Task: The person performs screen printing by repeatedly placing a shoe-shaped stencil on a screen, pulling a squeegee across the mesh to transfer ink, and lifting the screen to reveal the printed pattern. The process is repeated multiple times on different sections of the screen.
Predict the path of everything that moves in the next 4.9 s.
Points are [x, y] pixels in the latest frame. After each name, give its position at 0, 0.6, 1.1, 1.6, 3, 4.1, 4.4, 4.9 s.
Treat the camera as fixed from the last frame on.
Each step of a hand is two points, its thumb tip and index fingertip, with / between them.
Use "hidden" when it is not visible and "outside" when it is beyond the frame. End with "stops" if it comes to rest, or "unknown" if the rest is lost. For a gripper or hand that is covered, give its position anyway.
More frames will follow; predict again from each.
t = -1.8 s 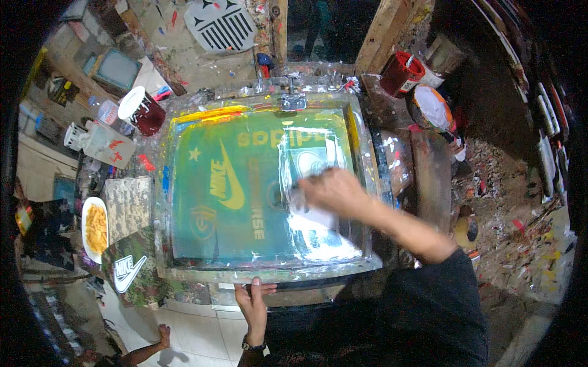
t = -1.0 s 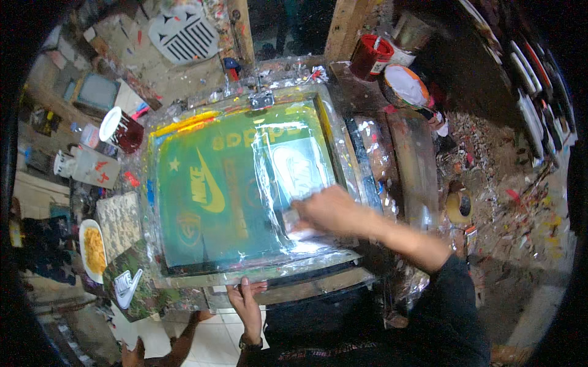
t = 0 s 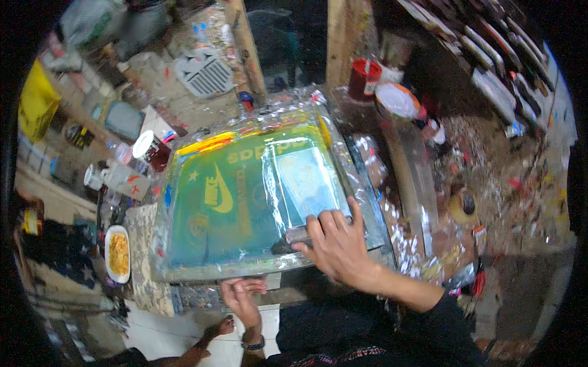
green mesh printing screen: [257, 195] [222, 97] [223, 99] [224, 101] [256, 203] [256, 203] [260, 201] [260, 200]
small squeegee: [305, 234] [237, 26] hidden hidden [287, 155] [312, 216] [281, 139] [290, 179]
green camouflage sheet: hidden [303, 203] [167, 271] [157, 278] stops
left hand: [236, 280]/[239, 279] [269, 167]/[264, 152] [141, 312]/[131, 318] [297, 261]/[289, 233] [255, 279]/[249, 272] [254, 278]/[251, 275] stops
right hand: [293, 246]/[315, 225] [227, 18]/[287, 35] unknown

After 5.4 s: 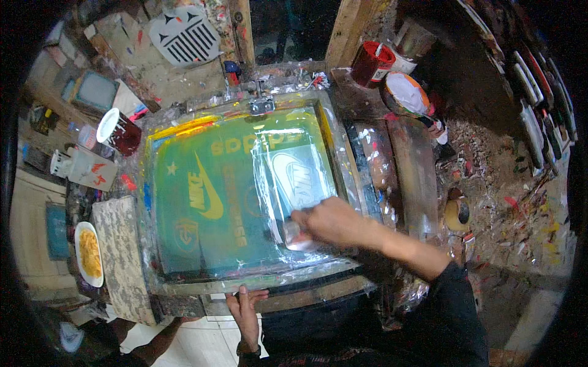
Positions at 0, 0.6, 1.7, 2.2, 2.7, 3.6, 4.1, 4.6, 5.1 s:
green mesh printing screen: [244, 193] [246, 197] [206, 61] [211, 75] [217, 88] [241, 200] [239, 196] [243, 195] [246, 197]
small squeegee: [301, 228] [300, 239] hidden hidden hidden [306, 237] [286, 121] [306, 221] [292, 200]
green camouflage sheet: hidden hidden [286, 194] [141, 292] [141, 297] stops
left hand: [242, 286]/[238, 280] [240, 290]/[239, 286] [259, 153]/[252, 131] [124, 331]/[115, 332] [284, 271]/[276, 240] [251, 285]/[250, 279] [256, 287]/[247, 278] [256, 287]/[249, 281] [252, 292]/[247, 284]
right hand: [296, 238]/[302, 219] [303, 241]/[305, 235] outside unknown

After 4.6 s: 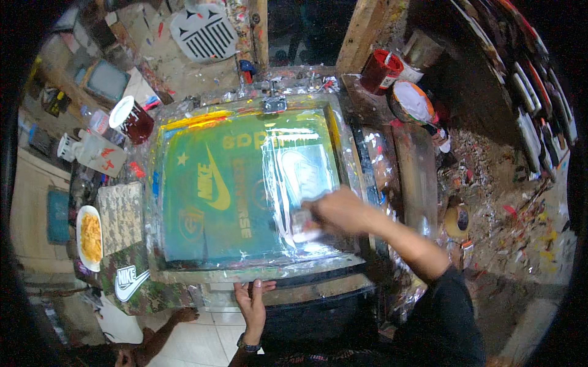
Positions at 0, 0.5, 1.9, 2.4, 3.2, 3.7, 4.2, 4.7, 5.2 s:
green mesh printing screen: [250, 189] [253, 192] [202, 69] [207, 50] [266, 77] [237, 56] [248, 200] [250, 191] [252, 192]
small squeegee: [311, 217] [298, 196] hidden hidden hidden hidden [306, 225] [297, 123] [306, 222]
beige camouflage sheet: hidden hidden [298, 193] [232, 195] [135, 271] stops
left hand: [256, 280]/[250, 274] [252, 285]/[248, 277] [264, 160]/[259, 141] [178, 211]/[178, 209] [290, 263]/[284, 230] [293, 261]/[284, 229] [243, 277]/[236, 267] [246, 279]/[238, 271] [245, 279]/[240, 272]
right hand: [307, 225]/[309, 207] [305, 199]/[304, 189] outside outside [406, 40]/[390, 26] outside [298, 238]/[309, 215] [281, 131]/[289, 120] [302, 220]/[305, 204]

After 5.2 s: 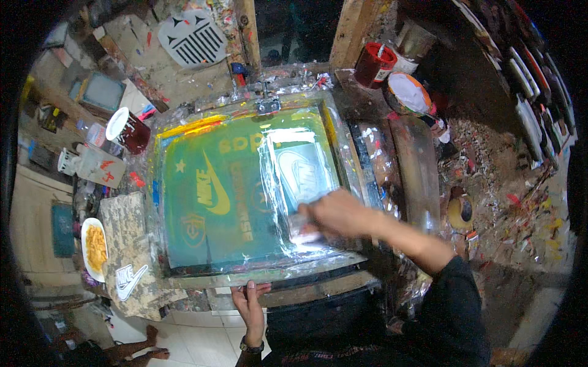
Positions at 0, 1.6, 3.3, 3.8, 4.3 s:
green mesh printing screen: [252, 195] [265, 202] hidden hidden [227, 66]
small squeegee: [307, 222] [312, 247] hidden hidden hidden
left hand: [250, 281]/[244, 275] [226, 292]/[227, 282] [118, 321]/[107, 324] [290, 266]/[285, 234] [285, 266]/[280, 234]
right hand: [302, 221]/[305, 204] [302, 256]/[327, 233] unknown

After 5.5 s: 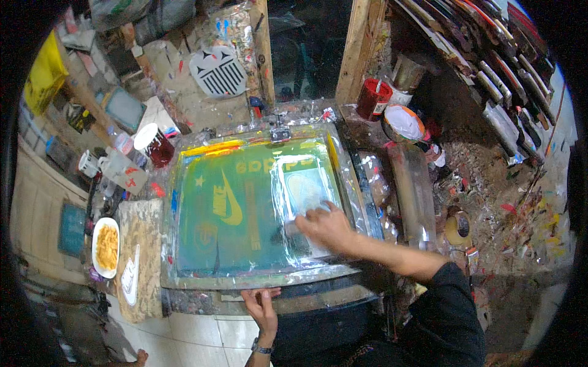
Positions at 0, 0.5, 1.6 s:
small squeegee: [303, 227] [308, 234] [295, 164]
right hand: [300, 230]/[301, 217] [304, 233]/[311, 223] [286, 172]/[297, 161]

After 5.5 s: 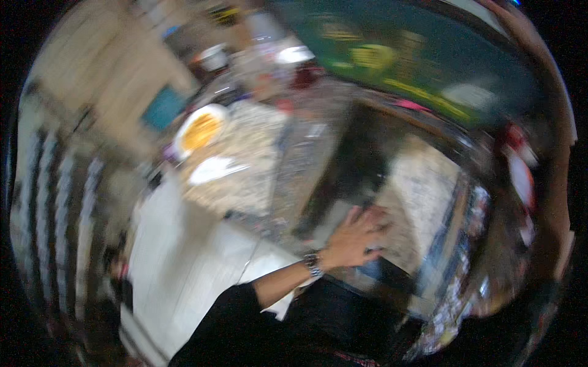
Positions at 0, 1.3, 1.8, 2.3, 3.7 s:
green mesh printing screen: [409, 57] [373, 175] [369, 174] [368, 176] [430, 74]
small squeegee: hidden [422, 161] [394, 237] [408, 211] [479, 57]
left hand: [380, 254]/[391, 225] [322, 241]/[319, 232] [313, 238]/[310, 238] [319, 238]/[317, 240] [400, 132]/[395, 106]
right hand: outside [410, 161]/[421, 155] [395, 235]/[403, 229] [408, 213]/[413, 203] [460, 58]/[498, 75]

